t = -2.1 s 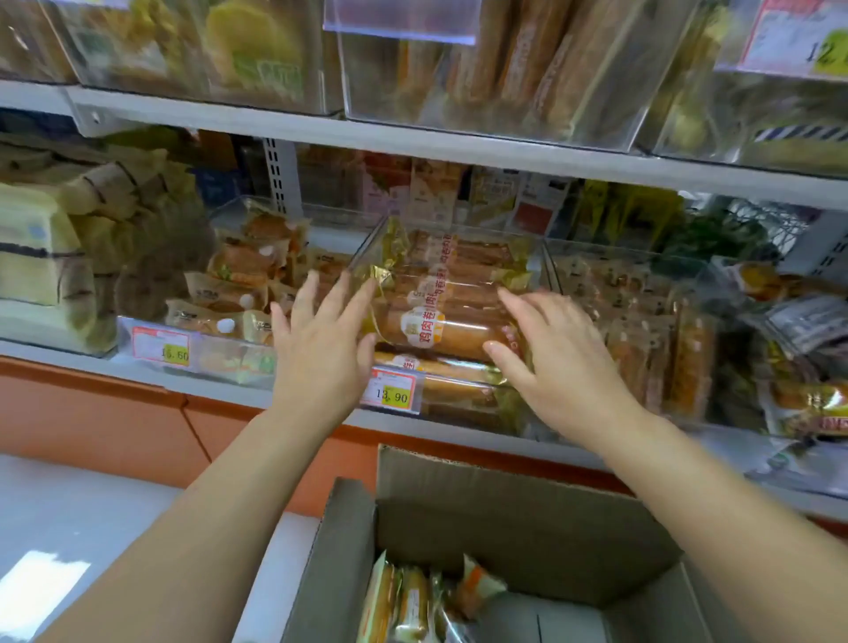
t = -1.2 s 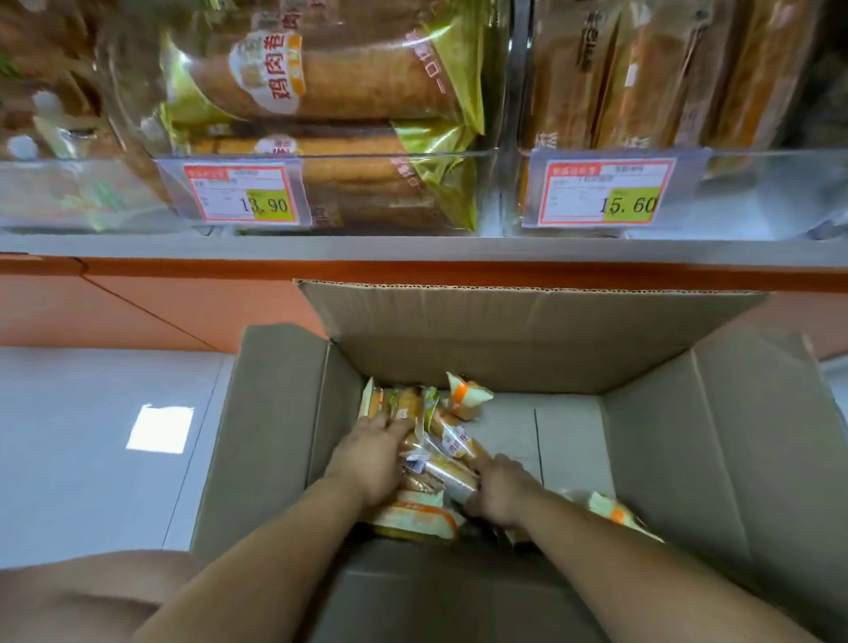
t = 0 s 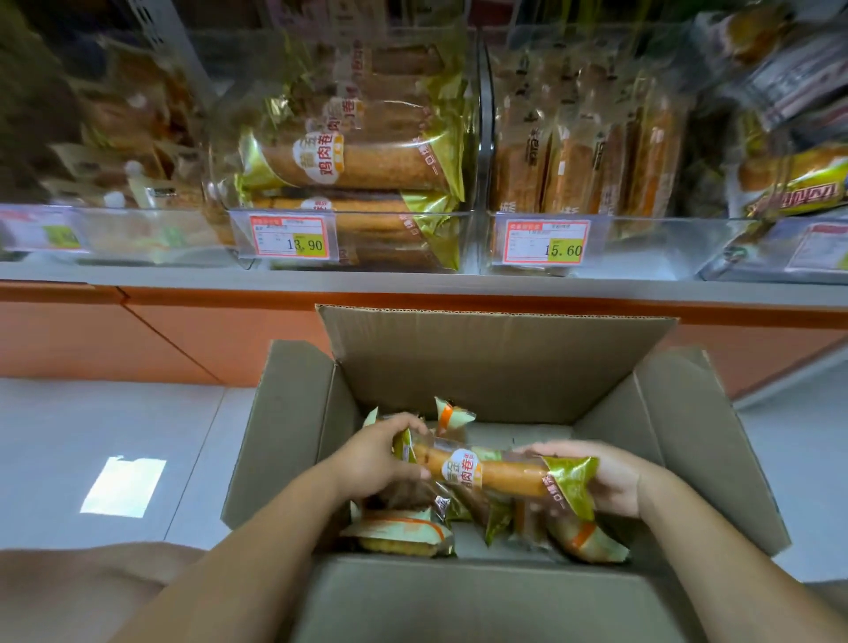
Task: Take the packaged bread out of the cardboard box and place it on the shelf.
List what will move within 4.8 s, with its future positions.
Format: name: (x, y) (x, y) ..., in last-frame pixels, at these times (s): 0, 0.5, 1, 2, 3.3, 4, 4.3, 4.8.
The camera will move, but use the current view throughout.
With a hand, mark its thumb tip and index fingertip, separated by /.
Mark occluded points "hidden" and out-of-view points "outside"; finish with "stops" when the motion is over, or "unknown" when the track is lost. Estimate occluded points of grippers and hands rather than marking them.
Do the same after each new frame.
long chicken roll in green-ended wrapper: (493, 473) (435, 376) (312, 168) (320, 166) (329, 176) (337, 178) stops
small brown bread stick packet: (452, 418) (452, 418) (452, 418) (452, 418) (452, 418) (452, 418) (454, 419) (447, 476)
left hand: (428, 474)/(427, 436) (368, 391)/(372, 326) (243, 206)/(208, 137) (250, 212)/(201, 128) (239, 197)/(202, 130) (406, 407)/(424, 382) (407, 468)/(404, 442) (442, 488)/(449, 445)
right hand: (529, 437)/(511, 452) (503, 417)/(506, 365) (399, 203)/(395, 143) (348, 229)/(316, 161) (405, 212)/(383, 151) (496, 447)/(490, 414) (451, 435)/(469, 399) (459, 489)/(451, 459)

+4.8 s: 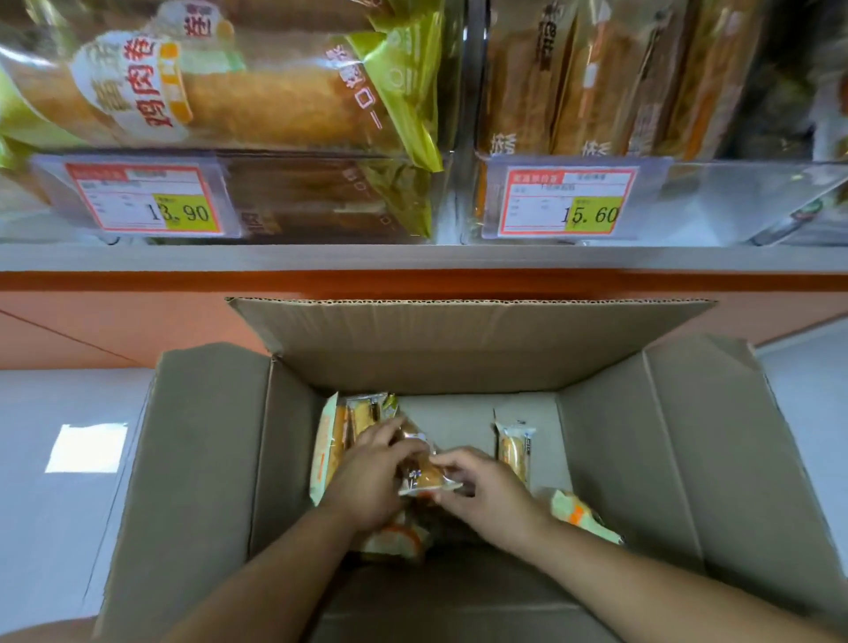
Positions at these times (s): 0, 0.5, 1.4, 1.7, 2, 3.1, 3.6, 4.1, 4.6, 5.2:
small brown bread stick packet: (424, 471) (411, 459) (438, 477) (440, 474) (465, 457) (539, 130) (538, 139) (561, 147) (698, 132) (781, 109)
small golden bread stick packet: (513, 451) (511, 476) (488, 465) (502, 466) (531, 455) (676, 124) (674, 125) (692, 123) (703, 112) (718, 97)
left hand: (418, 486)/(425, 435) (425, 485)/(409, 436) (466, 463)/(457, 431) (486, 461)/(455, 420) (522, 445)/(483, 384) (622, 162)/(553, 67) (641, 148)/(548, 39) (665, 150)/(573, 55) (814, 160)/outside (629, 181)/(627, 103)
right hand: (438, 494)/(428, 458) (492, 473)/(520, 469) (475, 470)/(485, 423) (486, 477)/(498, 425) (517, 441)/(526, 397) (660, 135)/(688, 74) (654, 136)/(674, 73) (687, 94)/(724, 31) outside (822, 40)/outside

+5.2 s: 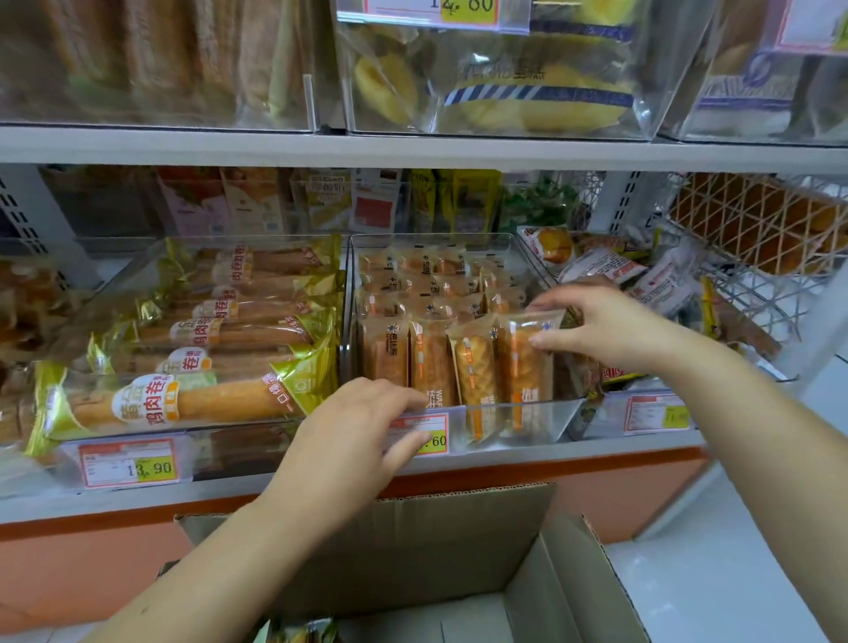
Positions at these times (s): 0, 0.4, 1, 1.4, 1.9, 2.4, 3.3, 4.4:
small brown bread stick packet: (527, 371) (523, 377) (516, 387) stops
left hand: (437, 427)/(435, 381) (424, 438)/(423, 408) (427, 433)/(436, 381) (425, 433)/(434, 384) (416, 477)/(427, 413) outside outside outside
right hand: (529, 342)/(524, 312) (522, 355)/(513, 307) (468, 334)/(462, 313) (475, 343)/(466, 296) (486, 345)/(477, 289) outside outside outside

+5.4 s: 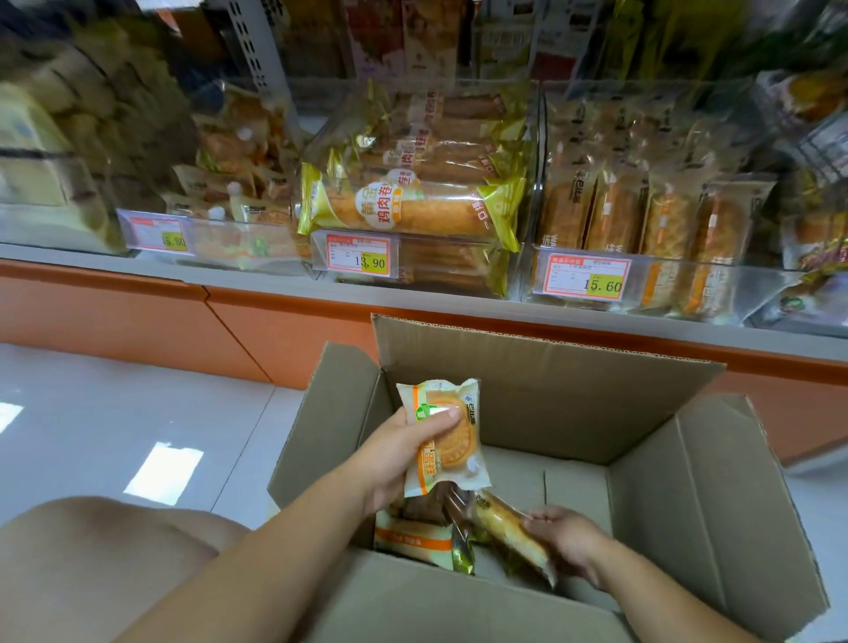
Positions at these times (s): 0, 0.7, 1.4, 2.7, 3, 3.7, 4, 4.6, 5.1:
round cake in orange-striped packet: (444, 435) (384, 346) (177, 124) (196, 166) stops
small pale yellow bread packet: (510, 533) (504, 511) (504, 511) (504, 511) (504, 511) (544, 527) (529, 505) (516, 470) (569, 450)
small ridged orange bread packet: (403, 453) (403, 453) (403, 453) (403, 453) (403, 453) (403, 453) (413, 456) (469, 464) (500, 430)
left hand: (459, 419)/(458, 412) (390, 330)/(400, 319) (129, 179)/(79, 154) (230, 208)/(216, 173) (450, 433)/(462, 403) (417, 481)/(400, 445) (420, 484)/(412, 461) (500, 457)/(497, 451) (544, 430)/(532, 407)
right hand: (524, 529)/(521, 531) (400, 359)/(410, 319) (173, 126)/(189, 74) (279, 255)/(265, 250) (528, 466)/(525, 460) (538, 546)/(545, 522) (518, 505)/(523, 489) (499, 461)/(504, 437) (538, 431)/(546, 402)

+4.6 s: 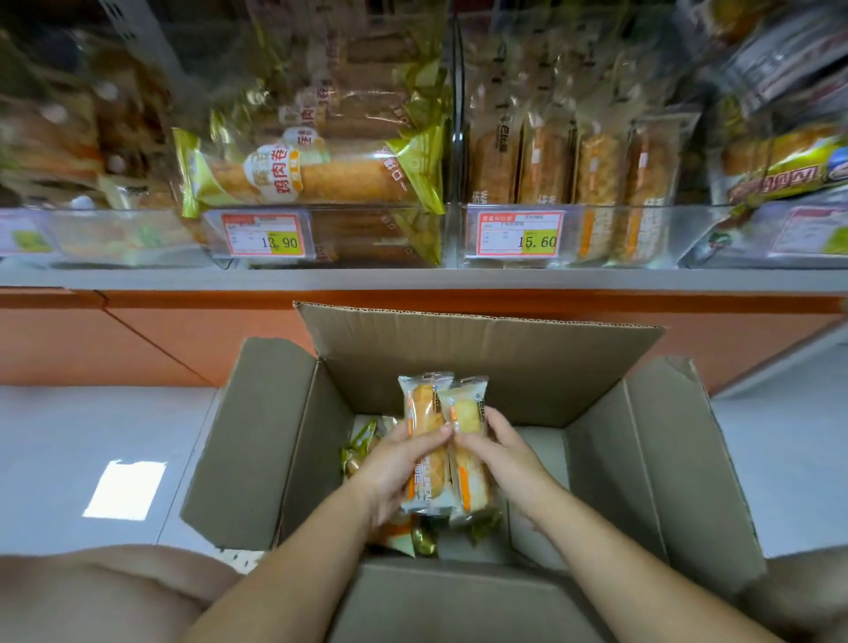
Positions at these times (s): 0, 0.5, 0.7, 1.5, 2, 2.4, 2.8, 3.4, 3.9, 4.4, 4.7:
small pale yellow bread packet: (468, 448) (510, 425) (568, 346) (529, 147) (553, 116) (527, 154) (523, 149) (523, 141) (510, 166) stops
small ridged orange bread packet: (425, 443) (447, 406) (454, 351) (422, 188) (428, 196) (433, 193) (434, 195) (435, 191) (436, 193) (435, 185) (461, 185)
left hand: (454, 433)/(452, 425) (491, 404)/(479, 379) (497, 350)/(482, 310) (468, 179)/(441, 135) (470, 194)/(442, 146) (479, 186)/(448, 139) (479, 193)/(447, 141) (478, 189)/(447, 139) (478, 191)/(449, 146) (485, 178)/(450, 141) (520, 169)/(484, 129)
right hand: (453, 437)/(457, 411) (485, 406)/(491, 373) (535, 326)/(548, 285) (499, 162)/(537, 116) (537, 130)/(553, 87) (509, 164)/(541, 124) (491, 186)/(525, 184) (485, 181)/(507, 165) (477, 161)/(504, 177) (478, 154)/(513, 177) (539, 79)/(503, 84)

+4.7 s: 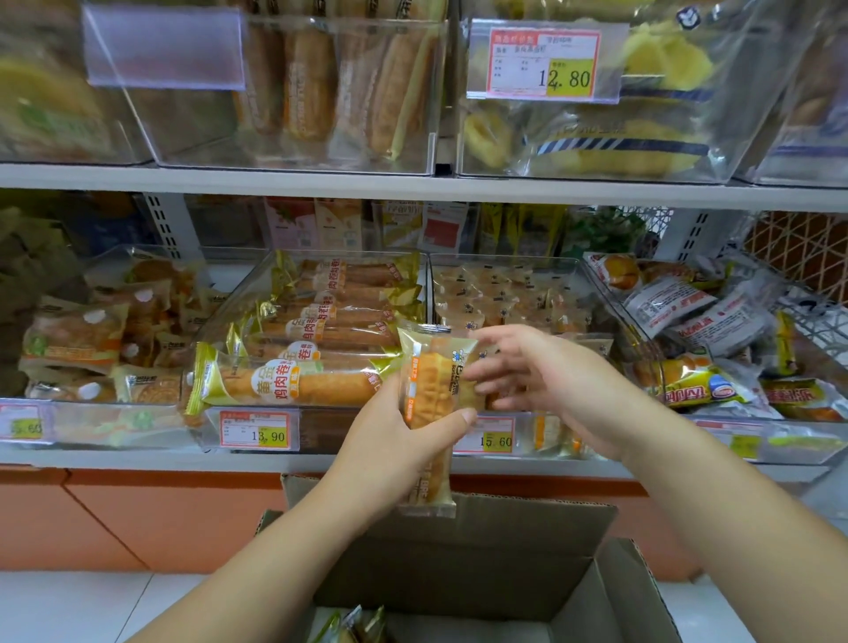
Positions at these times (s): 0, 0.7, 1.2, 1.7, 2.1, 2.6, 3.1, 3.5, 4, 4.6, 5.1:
small ridged orange bread packet: (431, 411) (541, 374) (518, 376) (507, 381) stops
small bread stick in clear wrapper: hidden hidden hidden hidden hidden hidden outside outside outside (419, 640) (468, 590)
left hand: (475, 404)/(448, 370) (514, 321)/(534, 299) (493, 317)/(502, 312) (512, 315)/(504, 307) (523, 340)/(503, 304) (529, 316)/(512, 278) outside/(358, 605) outside outside (380, 630)/(383, 608) (429, 591)/(424, 555)
right hand: (486, 341)/(462, 336) (534, 360)/(548, 313) (521, 364)/(528, 334) (498, 367)/(512, 341) (546, 364)/(547, 316) (539, 350)/(556, 301) outside/(445, 635) outside outside (443, 620)/(438, 598) (499, 605)/(500, 578)

